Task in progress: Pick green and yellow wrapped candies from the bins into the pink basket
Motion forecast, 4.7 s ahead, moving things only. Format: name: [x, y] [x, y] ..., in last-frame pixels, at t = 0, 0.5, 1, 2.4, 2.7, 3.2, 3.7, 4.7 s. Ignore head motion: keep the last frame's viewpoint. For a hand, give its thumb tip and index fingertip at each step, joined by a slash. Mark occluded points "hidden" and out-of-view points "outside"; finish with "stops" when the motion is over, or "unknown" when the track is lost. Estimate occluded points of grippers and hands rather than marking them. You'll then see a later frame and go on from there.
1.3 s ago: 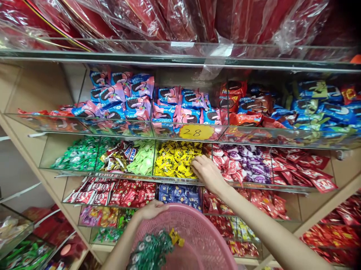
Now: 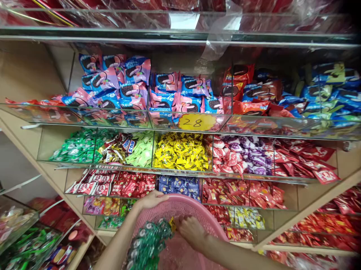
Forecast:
pink plastic basket: [178, 243] [181, 235] [179, 227] [180, 244] [180, 236] [180, 226] [179, 224] [178, 255]
right hand: [184, 227]/[178, 226] [188, 161]/[193, 168] [185, 154]/[177, 144] [176, 219]/[173, 207] [174, 201]/[173, 197] [194, 146]/[182, 138] [192, 146]/[187, 134] [179, 213]/[178, 206]

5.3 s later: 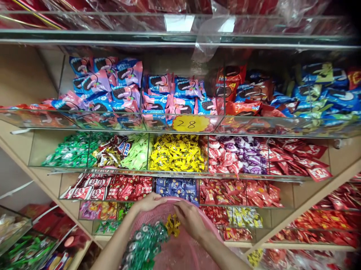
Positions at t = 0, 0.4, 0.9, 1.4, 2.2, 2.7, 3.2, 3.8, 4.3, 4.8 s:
pink plastic basket: [176, 245] [176, 240] [175, 238] [178, 234] [178, 247] [176, 251] [176, 245] [175, 239] [176, 235] [178, 247]
yellow wrapped candy: hidden hidden hidden [180, 164] [176, 174] [171, 218] hidden hidden hidden hidden
right hand: [176, 207]/[172, 207] [185, 196]/[182, 197] [185, 196]/[181, 192] [178, 165]/[178, 161] [182, 174]/[178, 174] [174, 216]/[174, 222] [176, 220]/[173, 218] [169, 209]/[171, 210] [183, 169]/[184, 168] [185, 178]/[181, 177]

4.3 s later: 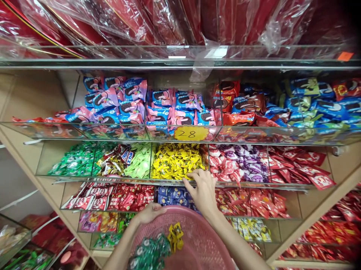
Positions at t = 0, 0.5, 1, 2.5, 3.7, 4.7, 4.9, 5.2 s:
pink plastic basket: [179, 248] [182, 261] [180, 262] hidden [181, 250] [181, 262] [181, 259] [180, 254]
yellow wrapped candy: [187, 177] [182, 181] [182, 230] hidden hidden hidden hidden hidden
yellow wrapped candy: hidden hidden hidden hidden [183, 173] [182, 226] hidden hidden
right hand: [185, 177]/[187, 176] [187, 186]/[183, 185] [190, 227]/[185, 231] [187, 227]/[185, 232] [183, 174]/[184, 175] [191, 227]/[189, 233] [183, 217]/[180, 216] [171, 194]/[171, 196]

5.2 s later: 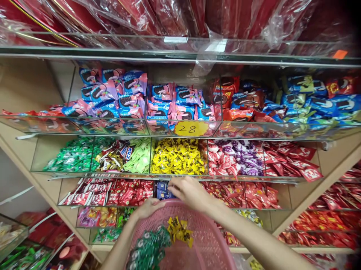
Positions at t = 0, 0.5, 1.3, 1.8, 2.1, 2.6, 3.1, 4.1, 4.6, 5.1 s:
pink plastic basket: [179, 245] [179, 242] [179, 249] [180, 251] [180, 256] [180, 257] [178, 251] [179, 250] [179, 260] [178, 256]
yellow wrapped candy: hidden hidden [177, 162] [182, 159] [183, 158] [169, 220] [159, 226] stops
yellow wrapped candy: hidden hidden hidden hidden hidden hidden hidden [185, 169] [171, 217] hidden
right hand: [171, 187]/[171, 190] [172, 171]/[170, 167] [176, 159]/[177, 162] [183, 157]/[182, 159] [184, 158]/[184, 160] [172, 211]/[171, 215] [168, 202]/[168, 205] [186, 175]/[183, 176] [173, 212]/[174, 217] [173, 205]/[170, 207]

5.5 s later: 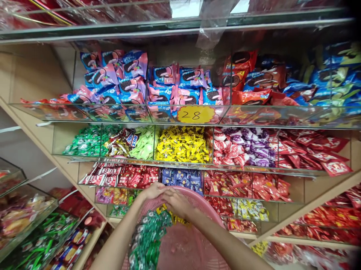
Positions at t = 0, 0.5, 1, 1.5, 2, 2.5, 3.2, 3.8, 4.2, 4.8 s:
pink plastic basket: [178, 238] [179, 239] [178, 238] [178, 239] [178, 237] [179, 234] [180, 230] [179, 238] [180, 233] [180, 231]
yellow wrapped candy: hidden hidden hidden hidden hidden hidden [187, 150] [183, 206] hidden hidden
right hand: [166, 203]/[161, 202] [163, 207]/[161, 209] [164, 205]/[161, 206] [165, 204]/[162, 204] [182, 199]/[178, 200] [175, 180]/[174, 180] [188, 147]/[188, 151] [184, 201]/[186, 206] [181, 193]/[183, 197] [191, 152]/[196, 154]

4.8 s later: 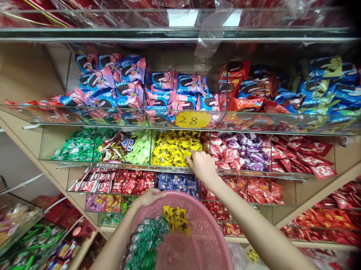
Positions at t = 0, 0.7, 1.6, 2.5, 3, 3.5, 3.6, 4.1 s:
yellow wrapped candy: [188, 157] [187, 159] [177, 207] hidden hidden hidden hidden hidden
yellow wrapped candy: hidden hidden hidden [194, 157] [177, 203] hidden hidden hidden
right hand: [189, 157]/[193, 159] [189, 160]/[188, 167] [177, 197]/[179, 200] [195, 158]/[192, 158] [182, 198]/[181, 201] [175, 198]/[175, 198] [173, 195]/[175, 196] [187, 167]/[185, 164]

